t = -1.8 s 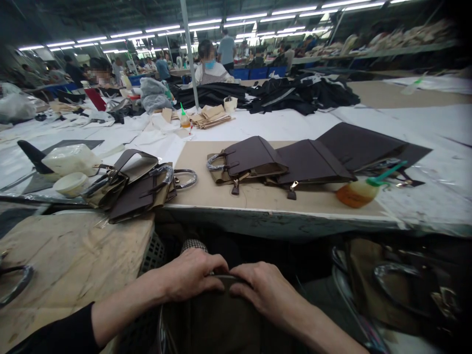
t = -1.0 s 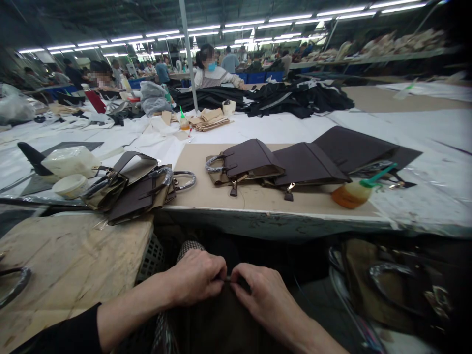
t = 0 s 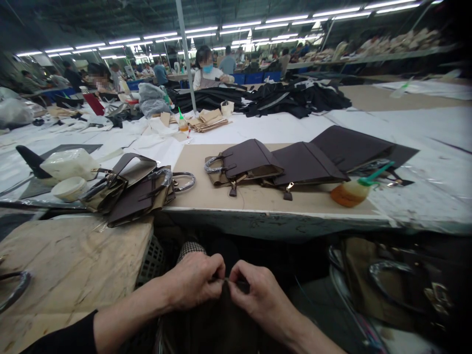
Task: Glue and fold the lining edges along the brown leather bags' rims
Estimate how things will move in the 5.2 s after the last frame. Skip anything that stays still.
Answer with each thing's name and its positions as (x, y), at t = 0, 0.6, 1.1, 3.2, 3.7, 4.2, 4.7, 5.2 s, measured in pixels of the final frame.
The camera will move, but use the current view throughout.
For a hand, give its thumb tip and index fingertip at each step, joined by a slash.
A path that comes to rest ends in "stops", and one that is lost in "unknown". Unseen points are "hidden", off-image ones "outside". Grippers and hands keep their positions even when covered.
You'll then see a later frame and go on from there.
brown leather handbag with olive lining: (218, 325) (218, 330) (216, 322) outside stops
brown leather handbag with olive lining: (121, 178) (121, 178) (121, 178) (110, 175) (131, 174) (122, 120) (235, 332) outside
left hand: (220, 285)/(220, 281) (218, 291)/(222, 296) (174, 302)/(184, 282) (70, 205)/(73, 194) (118, 172)/(118, 166) (47, 119)/(53, 134) outside outside
right hand: (234, 284)/(233, 288) (224, 294)/(233, 311) (244, 296)/(216, 289) unknown

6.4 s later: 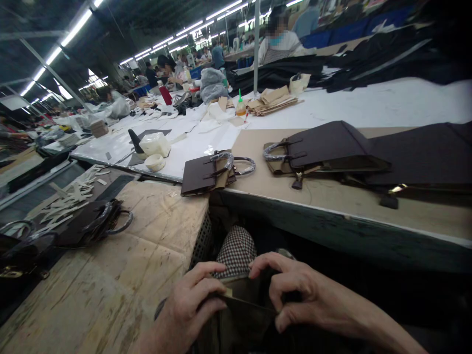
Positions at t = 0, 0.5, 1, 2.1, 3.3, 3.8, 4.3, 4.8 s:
brown leather handbag with olive lining: (240, 320) (245, 331) (245, 324) (239, 330) (248, 331) (259, 329) (270, 326) (261, 310)
left hand: (219, 298)/(228, 294) (223, 303)/(222, 316) (225, 295)/(218, 305) (214, 318)/(193, 258) (225, 299)/(224, 305) (230, 296)/(225, 294) (258, 289)/(247, 298) (262, 300)/(255, 276)
right hand: (277, 334)/(283, 323) (266, 290)/(274, 297) (267, 285)/(276, 292) (264, 286)/(276, 295) (272, 289)/(284, 298) (282, 297)/(278, 282) (276, 287)/(279, 279) (307, 318)/(308, 277)

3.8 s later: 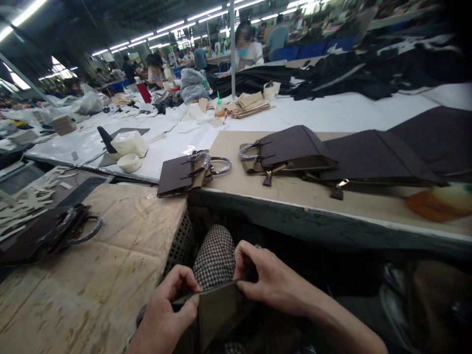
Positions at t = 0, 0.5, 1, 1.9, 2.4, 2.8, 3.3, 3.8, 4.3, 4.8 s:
brown leather handbag with olive lining: (223, 320) (235, 314) (229, 301) (241, 297) (246, 291) (239, 289) (245, 287) (247, 283) (248, 285) (244, 286)
left hand: (198, 292)/(194, 291) (227, 282)/(217, 291) (229, 292)/(225, 270) (248, 267)/(246, 264) (252, 289)/(248, 284) (251, 278)/(250, 281) (256, 277)/(250, 278) (248, 254)/(237, 255) (248, 259)/(237, 258) (241, 260)/(232, 259)
right hand: (246, 286)/(242, 272) (242, 277)/(243, 269) (268, 302)/(271, 265) (296, 298)/(276, 281) (294, 291)/(285, 270) (277, 287)/(263, 283) (276, 279)/(263, 265) (282, 275)/(271, 264) (286, 278)/(272, 266) (281, 273)/(267, 267)

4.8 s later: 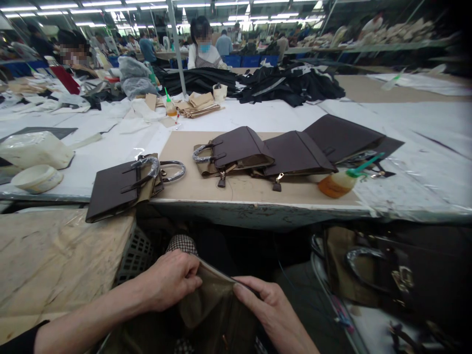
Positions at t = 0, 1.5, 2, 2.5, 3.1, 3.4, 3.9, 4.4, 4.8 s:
left hand: (197, 280)/(186, 283) (203, 268)/(192, 272) (201, 274)/(192, 279) (203, 281)/(188, 291) (202, 278)/(186, 283) (200, 277)/(187, 281) (199, 271)/(188, 275) (199, 268)/(191, 275) (198, 265)/(191, 274)
right hand: (235, 285)/(223, 279) (236, 282)/(225, 285) (227, 292)/(221, 290) (232, 286)/(224, 279) (230, 282)/(225, 280) (227, 280)/(224, 282) stops

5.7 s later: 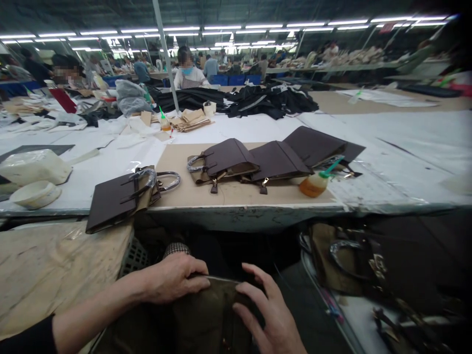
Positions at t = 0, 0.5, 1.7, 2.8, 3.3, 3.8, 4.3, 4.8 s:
brown leather handbag with olive lining: (203, 319) (202, 318) (211, 319) (178, 307) (197, 296) (189, 310) (182, 297) (185, 292)
left hand: (208, 282)/(204, 290) (212, 280)/(213, 288) (207, 291)/(205, 303) (170, 285)/(176, 272) (181, 298)/(188, 271) (143, 330)/(171, 288) (169, 280)/(176, 252) (182, 263)/(184, 259)
right hand: (244, 306)/(237, 288) (241, 296)/(231, 286) (232, 289)/(247, 299) (235, 279)/(225, 276) (243, 266)/(235, 257) (209, 281)/(193, 270) (198, 274)/(187, 267) (200, 265)/(191, 253)

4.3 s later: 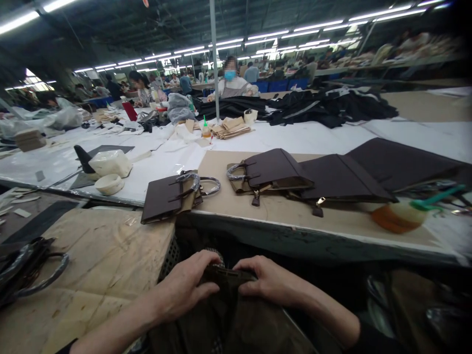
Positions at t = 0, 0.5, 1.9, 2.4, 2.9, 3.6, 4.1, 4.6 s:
brown leather handbag with olive lining: (229, 315) (231, 310) (238, 308) (233, 308) (239, 310) (227, 316) (226, 337) (218, 336)
left hand: (214, 290)/(222, 263) (227, 276)/(230, 273) (230, 271)/(227, 270) (231, 270)/(226, 269) (236, 276)/(232, 280) (217, 289)/(222, 282) (224, 326)/(220, 320) (210, 328)/(218, 313)
right hand: (245, 295)/(231, 282) (247, 285)/(236, 268) (248, 276)/(238, 277) (247, 277)/(244, 287) (252, 276)/(245, 283) (233, 287)/(230, 286) (237, 298)/(241, 309) (225, 319)/(217, 298)

